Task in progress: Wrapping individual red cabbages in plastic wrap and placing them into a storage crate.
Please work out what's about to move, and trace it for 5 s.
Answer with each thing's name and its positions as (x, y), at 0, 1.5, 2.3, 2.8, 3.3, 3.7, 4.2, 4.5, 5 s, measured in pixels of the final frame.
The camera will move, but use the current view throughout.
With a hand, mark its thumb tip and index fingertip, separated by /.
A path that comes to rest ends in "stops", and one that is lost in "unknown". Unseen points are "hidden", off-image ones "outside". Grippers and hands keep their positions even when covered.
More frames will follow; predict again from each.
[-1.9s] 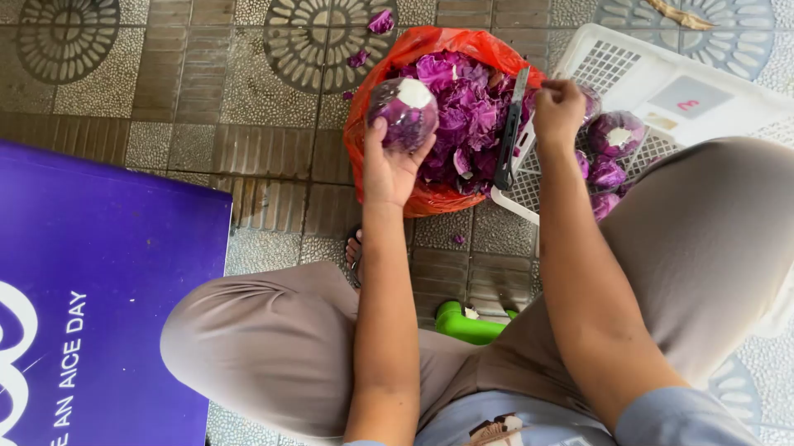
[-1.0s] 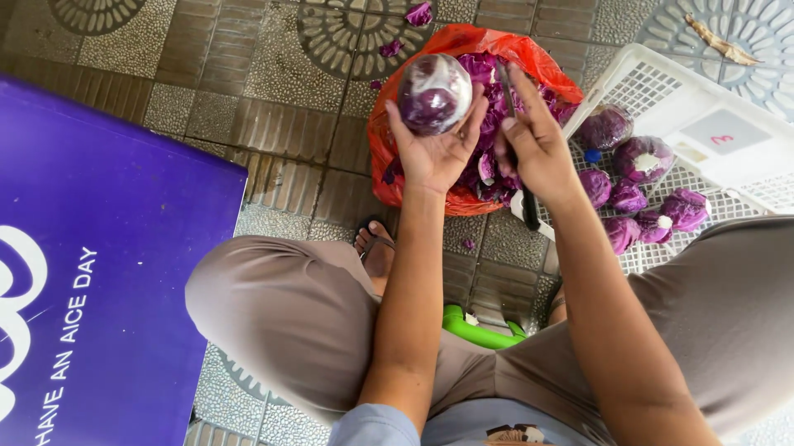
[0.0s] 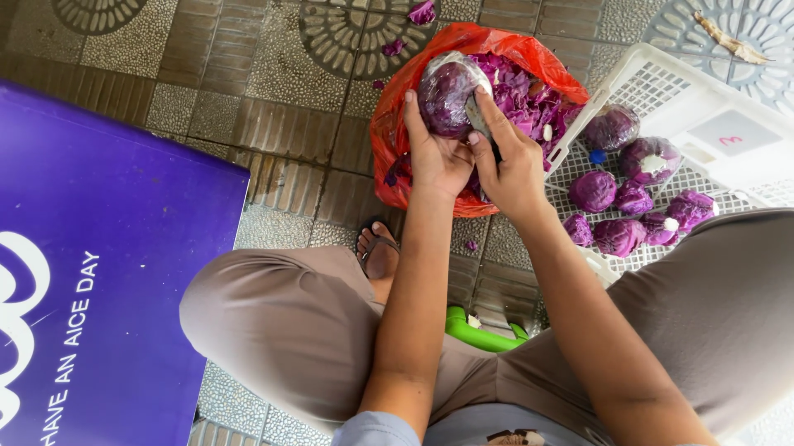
red cabbage head: (452, 97) (470, 111) (485, 129) (476, 122) (469, 111) (465, 108) (459, 110) (469, 113) (445, 110)
black-handled knife: (486, 136) (586, 177) stops
clear plastic wrap: (455, 87) (474, 109) (489, 124) (482, 118) (474, 106) (472, 102) (466, 106) (475, 106) (453, 105)
left hand: (406, 94)/(451, 94) (428, 89)/(469, 113) (458, 100)/(487, 128) (443, 86)/(481, 123) (439, 90)/(457, 104) (443, 102)/(444, 98) (427, 105)/(444, 90) (444, 110)/(445, 93) (410, 113)/(422, 91)
right hand: (479, 135)/(479, 95) (552, 126)/(578, 111) (514, 109)/(517, 113) (500, 120)/(504, 116) (505, 120)/(510, 110) (510, 118)/(511, 117) (499, 127)/(506, 112) (512, 128)/(514, 106) (484, 124)/(493, 106)

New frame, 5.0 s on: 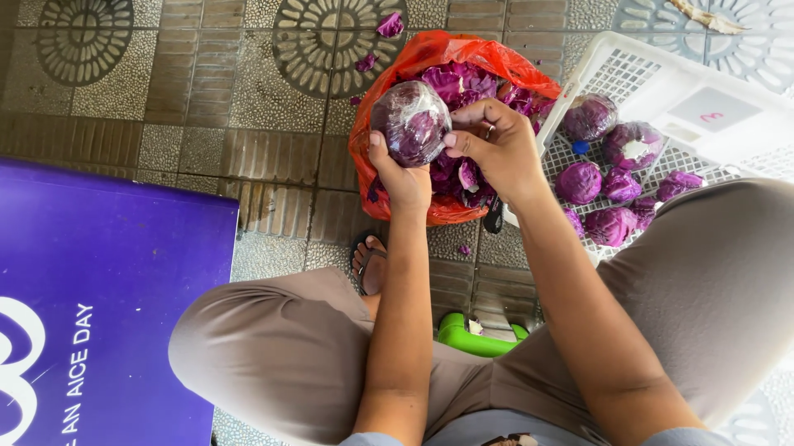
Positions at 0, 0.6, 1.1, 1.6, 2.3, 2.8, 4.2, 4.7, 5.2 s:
red cabbage head: (411, 124) (423, 131) (460, 113) (454, 116) (477, 126) (450, 124) (460, 125) (440, 118) (422, 140)
clear plastic wrap: (416, 119) (432, 124) (471, 100) (464, 101) (485, 115) (458, 113) (474, 114) (447, 110) (458, 128)
left hand: (376, 131)/(386, 107) (393, 146)/(386, 108) (484, 133)/(434, 83) (467, 130)/(425, 91) (497, 159)/(464, 88) (465, 152)/(431, 82) (479, 154)/(436, 90) (459, 150)/(404, 86) (371, 144)/(417, 103)
right hand: (446, 136)/(452, 117) (483, 122)/(482, 128) (519, 108)/(519, 109) (511, 99)/(518, 90) (543, 70)/(541, 80) (505, 106)/(486, 83) (518, 100)/(526, 92) (481, 121)/(496, 140) (494, 135)/(516, 137)

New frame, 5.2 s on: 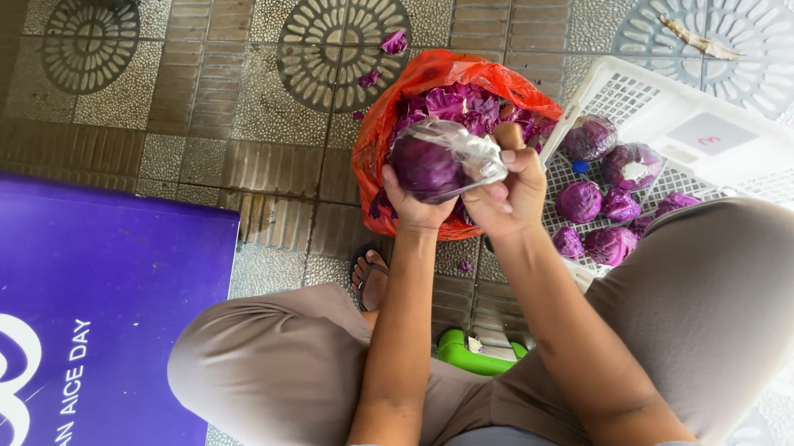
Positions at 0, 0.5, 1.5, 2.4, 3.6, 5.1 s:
red cabbage head: (428, 162) (450, 154) (411, 162) (555, 95) (519, 118) (441, 211)
clear plastic wrap: (465, 152) (469, 154) (482, 183) (429, 119) (437, 114) (431, 133)
left hand: (378, 165)/(424, 126) (459, 156)/(432, 124) (369, 150)/(417, 128) (390, 135)/(396, 134) (469, 134)/(434, 114) (393, 186)/(389, 184)
right hand: (501, 161)/(522, 163) (487, 163)/(503, 148) (537, 126)/(538, 113) (583, 95)/(592, 99) (562, 102)/(531, 95) (434, 200)/(411, 181)

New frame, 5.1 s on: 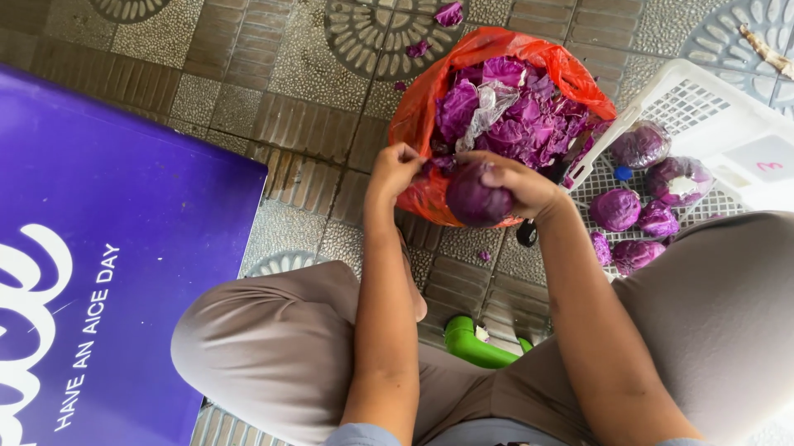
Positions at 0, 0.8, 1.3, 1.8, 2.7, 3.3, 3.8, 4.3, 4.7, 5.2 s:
red cabbage head: (479, 193) (513, 134) (529, 110) (547, 133) (539, 134) (538, 146) (540, 149) (583, 142) (576, 120) (567, 120)
purple cabbage leaf: hidden hidden hidden hidden (507, 125) (495, 143) (487, 160) (491, 161) (485, 166) (485, 166)
left hand: (426, 162)/(423, 160) (430, 137)/(418, 131) (521, 112)/(496, 66) (516, 141)/(508, 105) (481, 116)/(481, 112) (471, 117)/(473, 114) (478, 105)/(481, 106) (507, 150)/(511, 138) (478, 132)/(456, 104) (481, 114)/(461, 101)
right hand: (477, 180)/(451, 158) (544, 104)/(514, 109) (564, 102)/(556, 69) (538, 171)/(573, 83) (566, 150)/(561, 98) (576, 114)/(522, 129) (561, 127)/(546, 123) (646, 112)/(573, 113) (624, 109)/(569, 112) (577, 126)/(600, 82)

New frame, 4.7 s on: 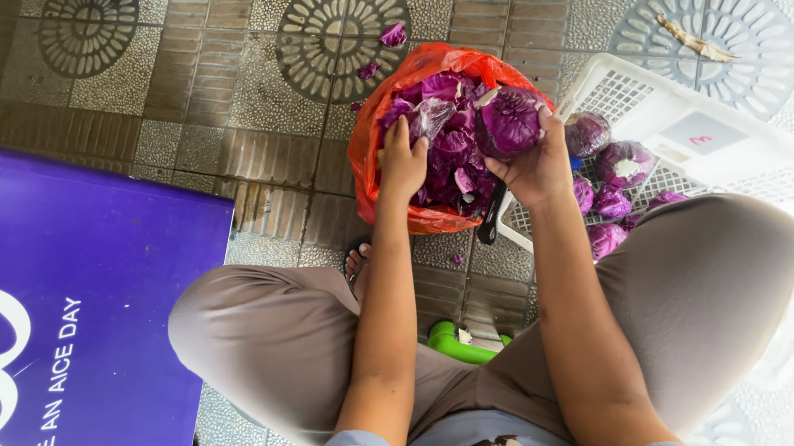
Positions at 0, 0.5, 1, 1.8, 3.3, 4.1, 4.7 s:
red cabbage head: (509, 121) (497, 123) (469, 146) (450, 139) (438, 150) (434, 157) (440, 178)
purple cabbage leaf: hidden hidden hidden hidden hidden (448, 142) (496, 133)
left hand: (425, 143)/(403, 119) (421, 127)/(404, 116) (461, 140)/(454, 108) (422, 121)/(432, 115) (430, 132)/(422, 122) (451, 155)/(425, 120) (422, 200)/(440, 134)
right hand: (547, 106)/(503, 114) (504, 127)/(522, 85) (466, 189)/(479, 102) (468, 150)/(475, 125) (462, 148)/(463, 142) (472, 143)/(471, 141) (544, 111)/(543, 125)

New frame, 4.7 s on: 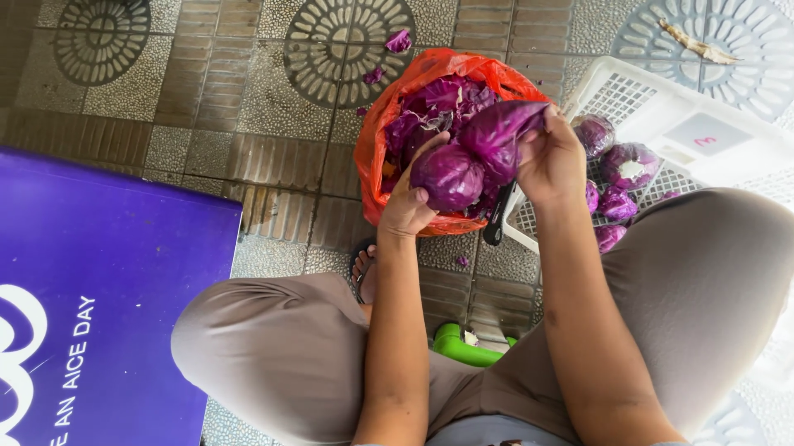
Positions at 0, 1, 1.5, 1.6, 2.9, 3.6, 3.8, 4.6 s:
red cabbage head: (447, 177) (437, 179) (383, 152) (385, 153) (448, 136) (451, 134) (432, 126) (438, 130)
purple cabbage leaf: (501, 134) (494, 154) (464, 142) (464, 142) hidden hidden hidden hidden
torn purple cabbage leaf piece: hidden hidden hidden hidden hidden hidden (466, 143) (497, 141)
left hand: (429, 198)/(446, 134) (397, 173)/(424, 151) (342, 165)/(379, 138) (346, 162)/(386, 138) (442, 146)/(416, 137) (446, 146)/(416, 136) (436, 134)/(395, 120) (396, 125)/(425, 125)
right hand: (548, 112)/(548, 125) (492, 138)/(492, 139) (450, 157)/(481, 105) (453, 162)/(477, 112) (459, 152)/(477, 100) (468, 161)/(479, 94) (469, 144)/(480, 132) (514, 138)/(523, 140)

